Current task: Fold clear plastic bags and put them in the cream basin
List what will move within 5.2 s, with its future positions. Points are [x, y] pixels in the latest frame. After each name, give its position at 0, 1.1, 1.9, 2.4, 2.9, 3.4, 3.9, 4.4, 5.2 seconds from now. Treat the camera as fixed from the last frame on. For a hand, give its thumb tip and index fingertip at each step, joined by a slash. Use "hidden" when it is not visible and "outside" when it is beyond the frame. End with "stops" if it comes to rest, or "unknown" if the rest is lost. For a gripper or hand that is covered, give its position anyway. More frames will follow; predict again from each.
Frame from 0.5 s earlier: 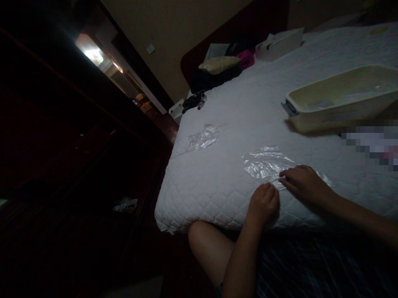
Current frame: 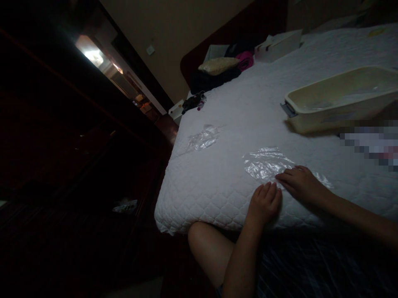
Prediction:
right hand: [281, 181]/[276, 179] [309, 189]/[297, 188] [311, 192]/[297, 190] [302, 192]/[294, 190] [289, 181]/[293, 179] [286, 180]/[296, 181] [285, 178]/[291, 180] [286, 182]/[276, 179] [301, 174]/[293, 172]

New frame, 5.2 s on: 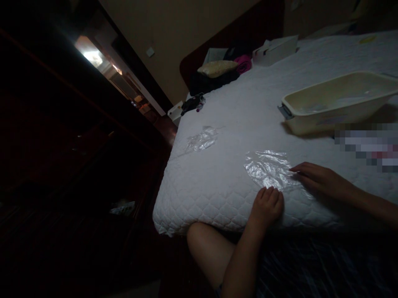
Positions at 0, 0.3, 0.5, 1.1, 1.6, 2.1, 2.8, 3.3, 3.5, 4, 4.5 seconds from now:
left hand: [278, 202]/[280, 194] [283, 203]/[286, 195] [289, 205]/[291, 195] [290, 206]/[292, 195] [290, 206]/[292, 196] [291, 207]/[292, 196] [289, 208]/[292, 196] [290, 208]/[292, 197] [289, 207]/[292, 197] [289, 208]/[292, 198] [269, 196]/[270, 188]
right hand: [298, 175]/[290, 173] [310, 178]/[304, 176] [308, 179]/[303, 177] [306, 185]/[301, 183] [294, 180]/[296, 176] [288, 180]/[295, 176] [288, 179]/[295, 177] [292, 190]/[284, 185] [291, 189]/[280, 184] [291, 191]/[279, 184] [291, 194]/[279, 185]

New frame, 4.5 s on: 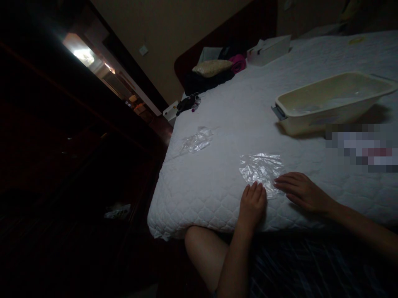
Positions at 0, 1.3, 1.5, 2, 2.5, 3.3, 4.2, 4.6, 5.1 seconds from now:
left hand: [263, 197]/[264, 189] [264, 196]/[265, 188] [263, 195]/[264, 188] [251, 191]/[252, 184] [230, 168]/[232, 166] [239, 162]/[237, 165] [239, 165]/[238, 163] [236, 168]/[240, 166] [238, 168]/[241, 168]
right hand: [285, 195]/[273, 187] [287, 180]/[284, 180] [286, 180]/[283, 178] [286, 176]/[283, 173] [285, 166]/[281, 163] [267, 155]/[270, 155] stops

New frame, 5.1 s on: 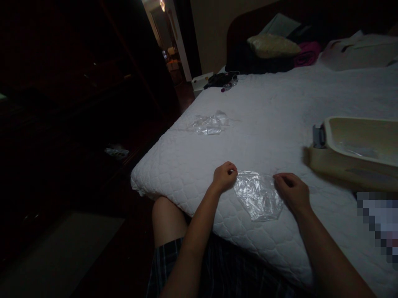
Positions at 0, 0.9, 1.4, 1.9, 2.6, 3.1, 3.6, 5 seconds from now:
left hand: [235, 172]/[238, 173] [241, 184]/[242, 179] [239, 185]/[242, 180] [240, 185]/[242, 180] [239, 184]/[241, 179] [239, 184]/[241, 177] [227, 175]/[230, 177] [237, 183]/[236, 180]
right hand: [276, 177]/[275, 178] [283, 175]/[278, 170] [241, 185]/[239, 182] [270, 182]/[268, 184] [284, 179]/[284, 173] [278, 181]/[277, 182] [285, 178]/[285, 185] [278, 187]/[277, 185]

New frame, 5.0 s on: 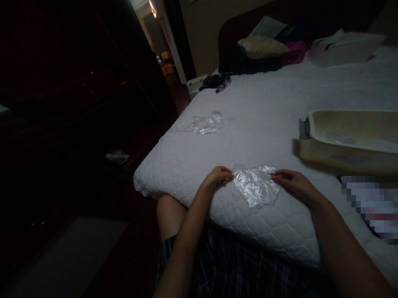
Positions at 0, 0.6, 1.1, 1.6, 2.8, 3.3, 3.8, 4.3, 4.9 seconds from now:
left hand: [234, 177]/[233, 175] [237, 176]/[234, 174] [235, 178]/[234, 176] [232, 178]/[233, 175] [233, 176]/[233, 173] [226, 176]/[229, 168] [236, 196]/[241, 187] stops
right hand: [271, 177]/[271, 176] [271, 177]/[272, 177] [273, 177]/[274, 177] [276, 177]/[275, 177] [254, 194]/[248, 190] [252, 199]/[248, 192] [267, 192]/[262, 181] [236, 197]/[238, 179] [262, 194]/[265, 178]

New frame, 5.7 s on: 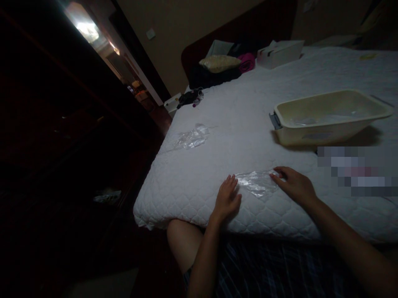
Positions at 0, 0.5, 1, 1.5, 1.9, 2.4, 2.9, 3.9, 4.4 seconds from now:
clear plastic bag: [257, 183] [257, 182] [257, 183] [258, 187] [259, 186] [260, 187] [258, 189] [262, 192] [263, 189]
left hand: [240, 196]/[238, 181] [240, 183]/[235, 184] unknown
right hand: [272, 174]/[275, 170] [272, 173]/[275, 171] [274, 178]/[275, 178] [273, 181]/[275, 181] [272, 186]/[275, 185] [272, 183]/[272, 178] [273, 184]/[274, 183] [261, 212]/[257, 190] [261, 212]/[257, 190]

